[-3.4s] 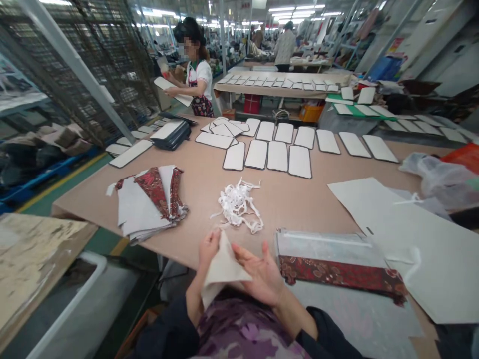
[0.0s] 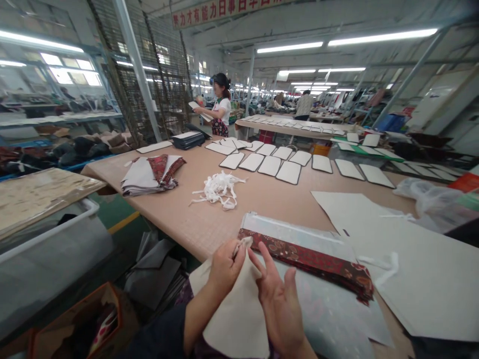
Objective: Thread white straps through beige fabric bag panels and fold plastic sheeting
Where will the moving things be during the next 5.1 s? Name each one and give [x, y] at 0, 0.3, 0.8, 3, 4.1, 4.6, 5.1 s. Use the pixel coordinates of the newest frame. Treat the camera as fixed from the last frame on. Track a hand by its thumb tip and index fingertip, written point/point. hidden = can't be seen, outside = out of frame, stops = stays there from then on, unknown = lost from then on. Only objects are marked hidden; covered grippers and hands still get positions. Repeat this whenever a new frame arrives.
beige cloth: [236, 309] [234, 268] [241, 255] [258, 287] [234, 266] [242, 266] [233, 269]
left hand: [244, 248]/[244, 259] [247, 225]/[246, 233] [249, 231]/[250, 219] [276, 254]/[278, 266] [252, 227]/[255, 235] [252, 229]/[256, 233] [247, 230]/[253, 228]
right hand: [292, 265]/[260, 245] [296, 242]/[267, 230] [287, 233]/[262, 221] [276, 247]/[257, 229] unknown

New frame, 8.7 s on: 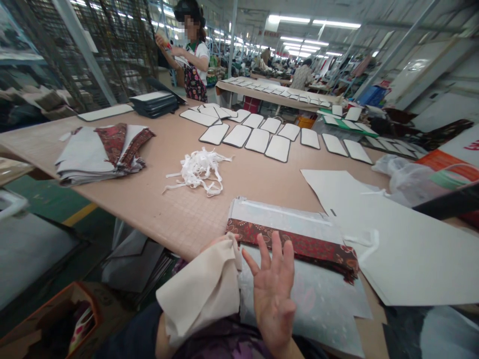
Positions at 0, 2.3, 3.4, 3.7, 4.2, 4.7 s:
beige cloth: [204, 287] [148, 169] [148, 169] [148, 169] [148, 169] hidden
red patterned fabric strip with grey backing: [286, 219] [286, 219] [255, 216] stops
right hand: [302, 307]/[292, 245] [351, 277]/[353, 267] [312, 234]/[310, 235] [313, 233]/[313, 236] [314, 229]/[313, 217] [314, 228]/[313, 220]

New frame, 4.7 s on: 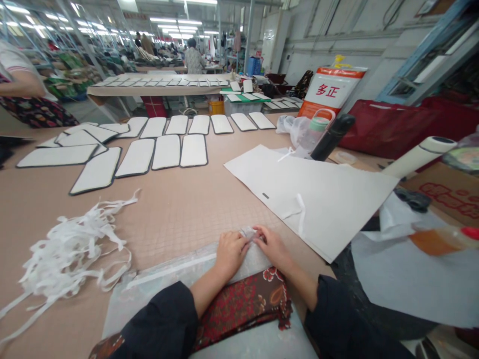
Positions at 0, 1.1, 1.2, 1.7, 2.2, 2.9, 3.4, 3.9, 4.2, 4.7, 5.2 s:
red patterned fabric strip with grey backing: [193, 271] [193, 270] [192, 269] [193, 268] [193, 267] [192, 266] [191, 265] [193, 267] [192, 267] [208, 265] [205, 268]
left hand: [249, 246]/[248, 245] [247, 250]/[251, 241] [247, 250]/[251, 241] [247, 250]/[251, 241] [245, 247]/[249, 242] [243, 247]/[244, 243] [241, 245]/[244, 243] [244, 249]/[244, 248] [236, 252]/[236, 252] [214, 266]/[217, 263] [186, 270]/[189, 270]
right hand: [257, 240]/[253, 231] [252, 236]/[253, 238] [252, 235]/[253, 237] [253, 235]/[253, 234] [254, 233]/[252, 233] [257, 242]/[251, 239] [258, 242]/[252, 238] [250, 246]/[244, 246] [250, 250]/[242, 248] [249, 259]/[239, 251] [228, 260]/[226, 261]

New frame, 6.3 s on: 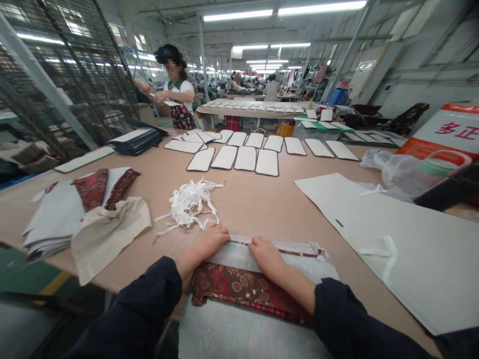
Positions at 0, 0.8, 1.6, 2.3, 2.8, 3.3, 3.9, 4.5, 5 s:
red patterned fabric strip with grey backing: [254, 255] [259, 258] [263, 255] [263, 256] [261, 254] [261, 253] [264, 255] [262, 253] [266, 302]
left hand: [229, 241]/[228, 244] [222, 246]/[223, 248] [213, 247]/[218, 245] [214, 244]/[213, 239] [215, 243]/[212, 238] [216, 246]/[219, 243] [218, 246]/[222, 244] [234, 246]/[237, 242] [235, 307]/[231, 305]
right hand: [252, 250]/[249, 251] [299, 261]/[291, 265] [222, 246]/[219, 248] [225, 242]/[225, 243] [221, 237]/[217, 240] [220, 236]/[216, 237] [227, 236]/[224, 238] [266, 249]/[264, 252] [289, 287]/[284, 285]

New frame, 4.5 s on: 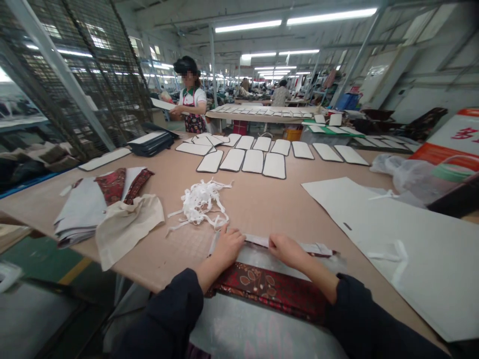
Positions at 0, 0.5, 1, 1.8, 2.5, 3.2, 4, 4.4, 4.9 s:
red patterned fabric strip with grey backing: [269, 247] [273, 290] stops
thin white strap: hidden hidden hidden hidden [240, 212] [273, 215] [277, 247] [310, 249] [297, 248]
left hand: [242, 240]/[246, 238] [244, 295]/[239, 294] [266, 250]/[265, 246] [240, 242]/[238, 244] [238, 226]/[237, 215] [264, 210]/[265, 202] [235, 244]/[231, 246] [222, 231]/[224, 227] [286, 247]/[287, 246]
right hand: [273, 245]/[271, 248] [296, 280]/[291, 279] [281, 250]/[279, 252] [244, 227]/[244, 230] [250, 206]/[252, 209] [293, 209]/[293, 212] [327, 250]/[330, 253] [330, 250]/[334, 253] [304, 248]/[301, 252]

